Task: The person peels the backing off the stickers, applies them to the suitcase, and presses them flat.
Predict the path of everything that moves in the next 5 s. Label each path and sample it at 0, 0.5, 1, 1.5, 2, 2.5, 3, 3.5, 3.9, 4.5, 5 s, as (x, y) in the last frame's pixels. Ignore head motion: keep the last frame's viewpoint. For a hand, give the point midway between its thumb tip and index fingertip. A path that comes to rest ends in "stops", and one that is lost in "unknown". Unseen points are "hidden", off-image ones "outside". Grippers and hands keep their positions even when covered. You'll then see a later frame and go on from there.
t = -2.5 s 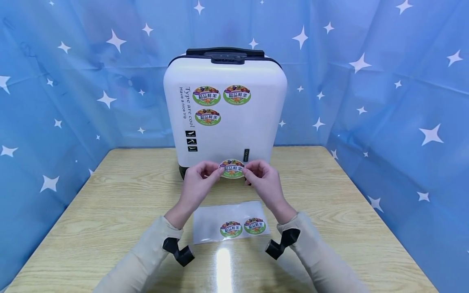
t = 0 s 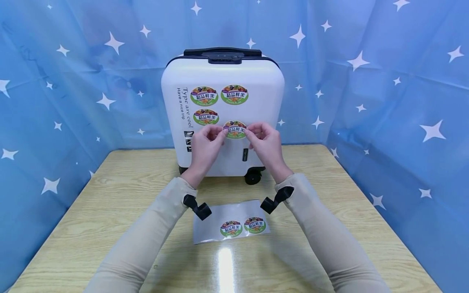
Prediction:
oval fruit sticker: (235, 129) (235, 124) (235, 118) stops
left hand: (232, 130) (232, 124) (231, 117) (231, 116) (231, 114) (229, 118) (226, 121) (228, 114) (226, 121) (234, 116) (235, 126)
right hand: (252, 129) (251, 123) (251, 118) (251, 115) (250, 115) (253, 119) (255, 123) (252, 117) (252, 127) (250, 121) (249, 127)

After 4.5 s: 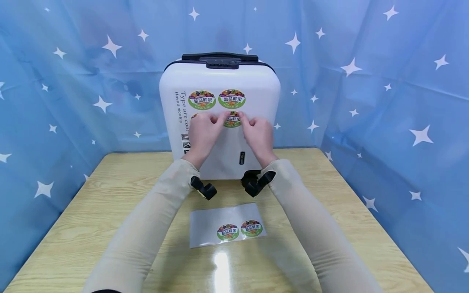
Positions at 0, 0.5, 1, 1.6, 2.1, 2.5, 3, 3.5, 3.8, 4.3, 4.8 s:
left hand: (232, 119) (232, 129) (233, 135) (232, 145) (230, 149) (228, 155) (229, 164) (231, 175) (229, 182) (231, 195) (226, 209)
right hand: (247, 124) (246, 130) (247, 137) (248, 142) (247, 147) (247, 152) (244, 163) (243, 172) (243, 179) (242, 190) (240, 204)

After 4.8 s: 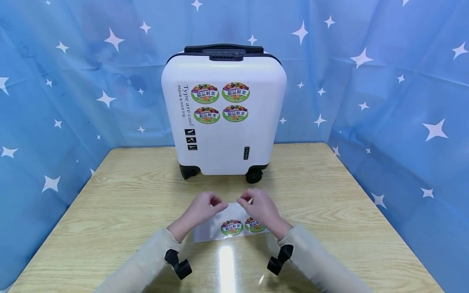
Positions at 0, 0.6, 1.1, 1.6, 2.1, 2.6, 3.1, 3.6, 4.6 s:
oval fruit sticker: (232, 227) (232, 227) (232, 227) (232, 227) (229, 226) (230, 225) (234, 217) (237, 204) (237, 208)
white sticker backing sheet: (231, 220) (231, 220) (229, 219) (228, 218) (230, 216) (231, 215) (235, 207) (235, 196) (230, 199)
left hand: (230, 206) (220, 220) (216, 229) (209, 229) (215, 221) (220, 220) (224, 212) (229, 206) (232, 206)
right hand: (245, 201) (244, 217) (243, 222) (242, 224) (242, 224) (242, 222) (240, 216) (240, 210) (239, 211)

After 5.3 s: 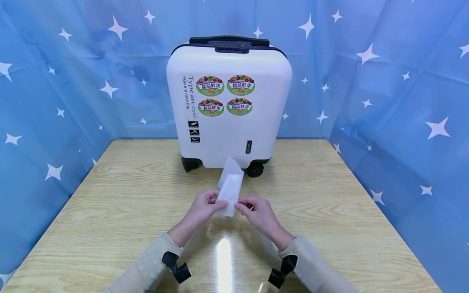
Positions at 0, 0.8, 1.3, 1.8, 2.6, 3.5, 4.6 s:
oval fruit sticker: (237, 203) (240, 201) (242, 201) (243, 202) (248, 202) (249, 198) (240, 185)
white sticker backing sheet: (231, 188) (228, 192) (225, 193) (223, 194) (220, 195) (208, 201) (206, 203)
left hand: (232, 200) (228, 199) (223, 200) (221, 200) (210, 201) (186, 203) (223, 186)
right hand: (242, 205) (248, 203) (252, 203) (256, 202) (265, 202) (266, 199) (257, 188)

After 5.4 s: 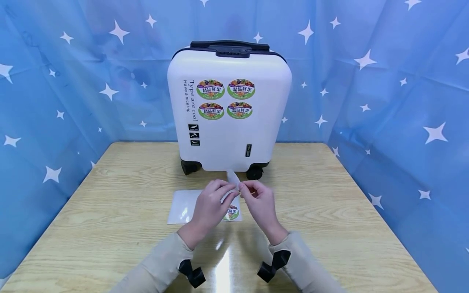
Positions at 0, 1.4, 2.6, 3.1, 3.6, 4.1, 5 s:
oval fruit sticker: (234, 179) (231, 181) (225, 168) (221, 157) (219, 149) (217, 142) (213, 133)
left hand: (242, 190) (226, 186) (221, 171) (217, 159) (216, 151) (214, 143) (210, 135)
right hand: (245, 185) (249, 183) (243, 170) (238, 159) (237, 149) (234, 142) (230, 134)

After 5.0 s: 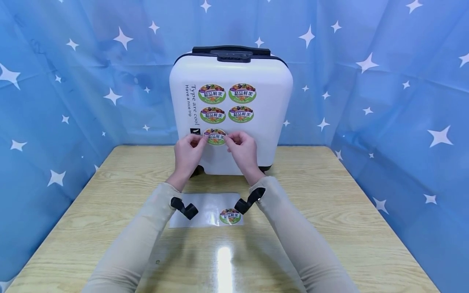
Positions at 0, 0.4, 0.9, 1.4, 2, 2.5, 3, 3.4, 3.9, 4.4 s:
left hand: (212, 138) (211, 137) (210, 136) (211, 136) (208, 137) (211, 132) (209, 140) (209, 147) (211, 161) (212, 173)
right hand: (231, 137) (230, 135) (229, 133) (229, 134) (230, 139) (226, 137) (226, 143) (224, 141) (214, 131) (218, 140)

